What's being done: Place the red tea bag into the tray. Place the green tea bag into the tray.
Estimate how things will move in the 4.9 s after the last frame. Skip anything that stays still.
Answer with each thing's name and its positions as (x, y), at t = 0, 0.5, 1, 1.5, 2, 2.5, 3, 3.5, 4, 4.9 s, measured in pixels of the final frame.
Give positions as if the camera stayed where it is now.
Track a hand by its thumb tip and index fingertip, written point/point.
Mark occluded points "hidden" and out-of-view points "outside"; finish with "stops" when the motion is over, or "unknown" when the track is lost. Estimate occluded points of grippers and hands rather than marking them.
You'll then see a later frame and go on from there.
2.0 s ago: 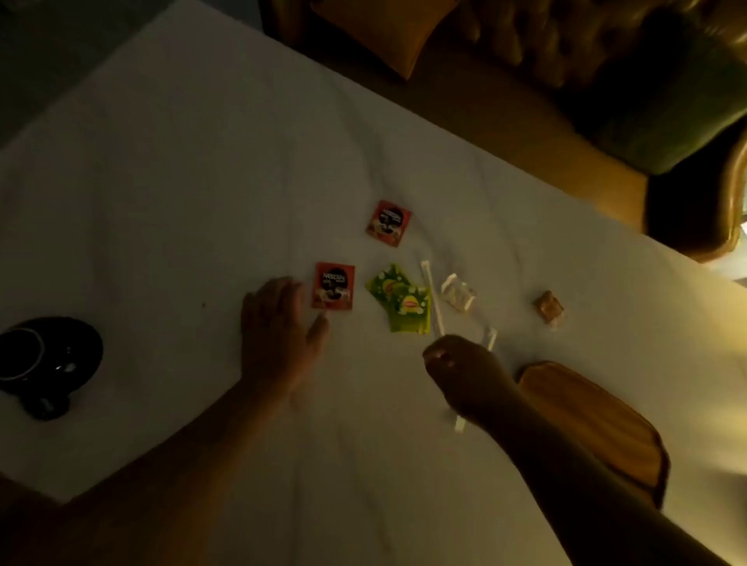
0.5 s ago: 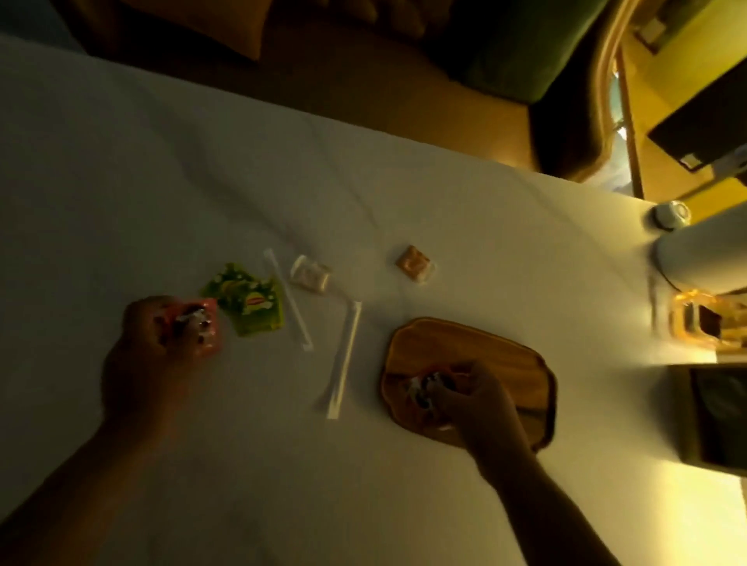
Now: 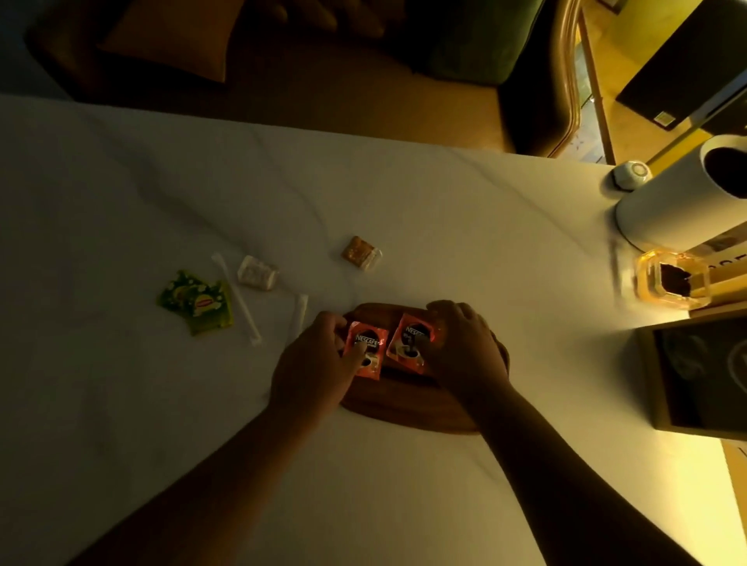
red Nescafe sachet: (365, 349) (370, 337) (368, 322) (368, 323) (366, 324) stops
red Nescafe sachet: (412, 342) (423, 345) (411, 329) (408, 328) (400, 331) stops
green Lipton tea bag: (181, 293) (181, 293) (181, 293) (181, 293) (181, 293) (183, 292) (108, 367) (114, 364) (165, 401) (367, 389)
green Lipton tea bag: (208, 307) (208, 307) (208, 307) (208, 307) (208, 307) (207, 300) (192, 348) (210, 390) (225, 410) (428, 388)
left hand: (364, 342)/(344, 328) (390, 390)/(380, 342) (388, 379)/(377, 329) (388, 382)/(374, 335) (373, 365)/(364, 331) (157, 338)/(159, 295) (104, 384)/(77, 366) (128, 389)/(69, 368) (169, 414)/(128, 405) (374, 385)/(365, 382)
right hand: (415, 336)/(427, 307) (416, 404)/(416, 351) (396, 384)/(400, 334) (393, 383)/(396, 334) (382, 364)/(391, 328) (187, 347)/(184, 307) (168, 349)/(183, 312) (190, 390)/(209, 367) (218, 418)/(224, 416) (436, 398)/(435, 391)

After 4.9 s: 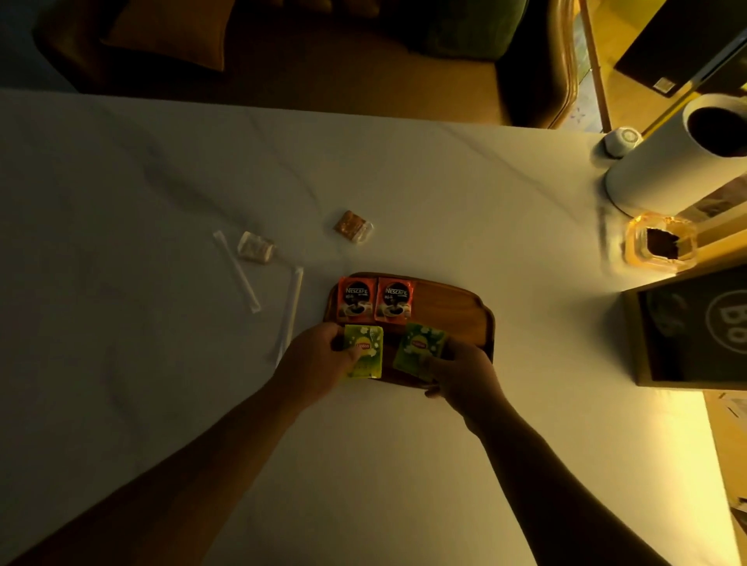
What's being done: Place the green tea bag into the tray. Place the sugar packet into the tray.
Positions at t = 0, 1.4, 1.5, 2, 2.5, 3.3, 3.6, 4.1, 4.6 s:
red Nescafe sachet: (356, 299) (356, 299) (356, 299) (366, 290) (361, 284) (358, 289) stops
green Lipton tea bag: (420, 350) (393, 345) stops
left hand: (367, 345)/(359, 343) (354, 392)/(353, 352) (353, 393)/(352, 353) (366, 358)/(364, 315) (365, 333)/(363, 296) (368, 343)/(363, 298) (361, 340)/(359, 304) (356, 339)/(360, 308) (287, 276)/(274, 266)
right hand: (425, 356)/(426, 350) (389, 391)/(382, 356) (388, 392)/(382, 357) (391, 356)/(390, 311) (396, 334)/(390, 294) (392, 342)/(388, 295) (391, 342)/(390, 293) (381, 350)/(387, 304) (366, 282)/(371, 261)

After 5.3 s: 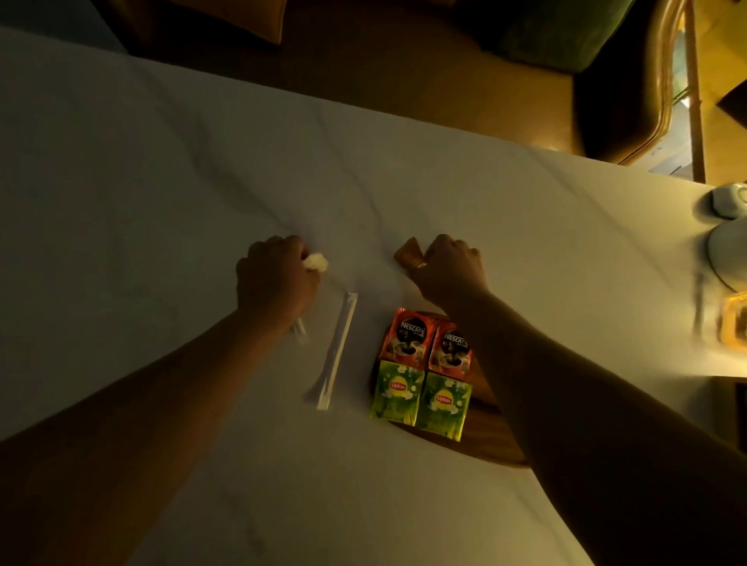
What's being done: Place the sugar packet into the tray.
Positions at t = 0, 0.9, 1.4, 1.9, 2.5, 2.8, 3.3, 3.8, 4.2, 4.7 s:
clear brown sugar packet: (411, 254) (513, 350) (519, 355) (500, 358) (492, 363) stops
clear whitish sugar packet: (314, 263) (418, 348) (440, 367) (437, 370) (445, 375) (466, 385) (491, 403) (502, 413) (486, 421) (483, 417)
left hand: (320, 265)/(301, 261) (432, 366)/(423, 361) (451, 383)/(442, 372) (443, 381)/(436, 373) (454, 380)/(445, 374) (468, 385)/(461, 392) (502, 406)/(494, 399) (471, 409)/(462, 401) (437, 450)/(447, 416) (433, 449)/(449, 414)
right hand: (409, 264)/(433, 257) (525, 349)/(516, 353) (517, 355)/(523, 339) (501, 356)/(510, 352) (508, 362)/(507, 354) (526, 379)/(518, 372) (506, 410)/(485, 401) (510, 409)/(510, 408) (494, 419)/(502, 422) (490, 415)/(497, 417)

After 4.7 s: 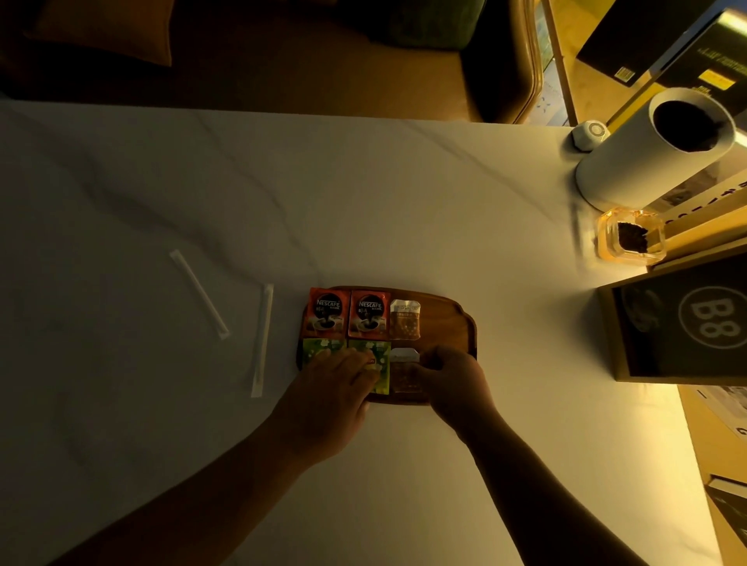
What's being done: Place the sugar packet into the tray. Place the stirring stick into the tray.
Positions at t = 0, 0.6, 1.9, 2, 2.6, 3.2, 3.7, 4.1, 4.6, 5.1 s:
clear whitish sugar packet: (404, 368) (402, 371) (394, 379) stops
white wrapped stirring stick: (200, 294) (200, 294) (187, 367) (194, 368) (323, 326) (410, 334) (413, 339) (409, 342) (403, 341) (403, 341)
white wrapped stirring stick: (263, 341) (263, 341) (267, 342) (263, 348) (369, 321) (435, 340) (424, 341) (420, 345) (413, 344) (412, 344)
left hand: (363, 406)/(372, 372) (366, 404)/(368, 369) (120, 387)/(120, 388) (128, 393)/(126, 392) (328, 358)/(324, 358) (435, 356)/(423, 366) (431, 373)/(435, 342) (428, 379)/(432, 341) (427, 373)/(429, 339) (432, 370)/(429, 344)
right hand: (408, 363)/(414, 364) (398, 365)/(414, 356) (248, 369)/(249, 364) (244, 376)/(250, 370) (369, 360)/(369, 353) (447, 371)/(451, 369) (442, 384)/(434, 345) (450, 380)/(431, 340) (448, 380)/(427, 341) (443, 378)/(426, 347)

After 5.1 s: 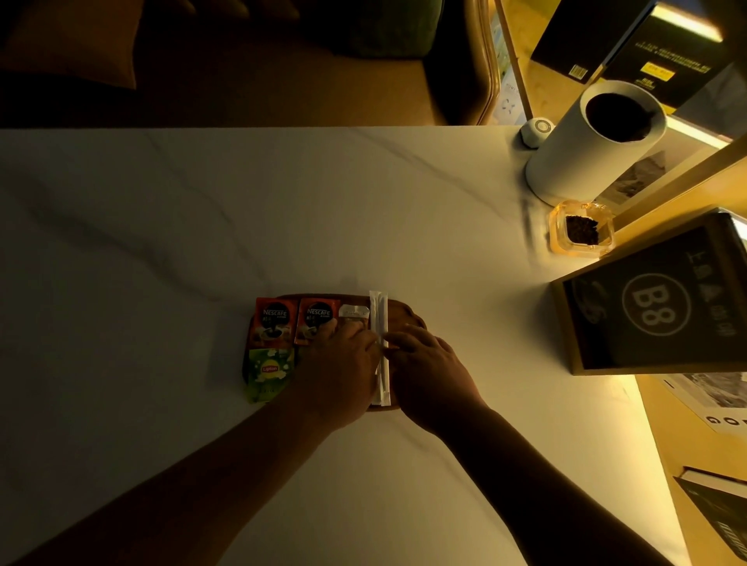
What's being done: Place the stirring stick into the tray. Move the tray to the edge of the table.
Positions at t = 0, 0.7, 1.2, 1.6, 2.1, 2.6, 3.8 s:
wooden tray: (335, 351) (334, 352) (307, 368) (219, 400) (273, 416) (475, 408) (517, 358)
left hand: (378, 375)/(377, 348) (263, 329)/(248, 324) (216, 337)/(229, 372) (83, 393)/(122, 385) (182, 387)/(189, 400) (432, 328)/(414, 344) (509, 264)/(484, 278)
right hand: (391, 382)/(374, 351) (417, 353)/(424, 333) (388, 371)/(388, 365) (315, 407)/(315, 398) (375, 450)/(372, 437) (563, 506)/(544, 488) (558, 456)/(548, 443)

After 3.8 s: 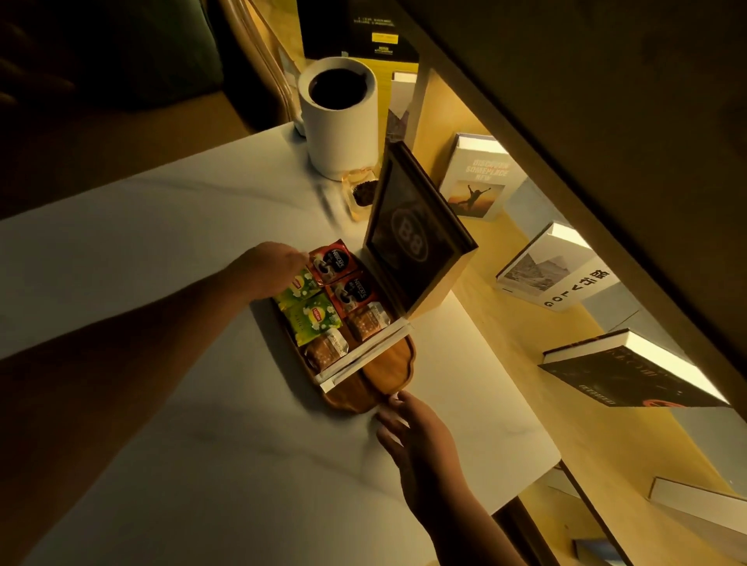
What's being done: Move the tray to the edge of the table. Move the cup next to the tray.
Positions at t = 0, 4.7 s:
left hand: (299, 250)/(293, 271) outside
right hand: (391, 402)/(384, 394) outside

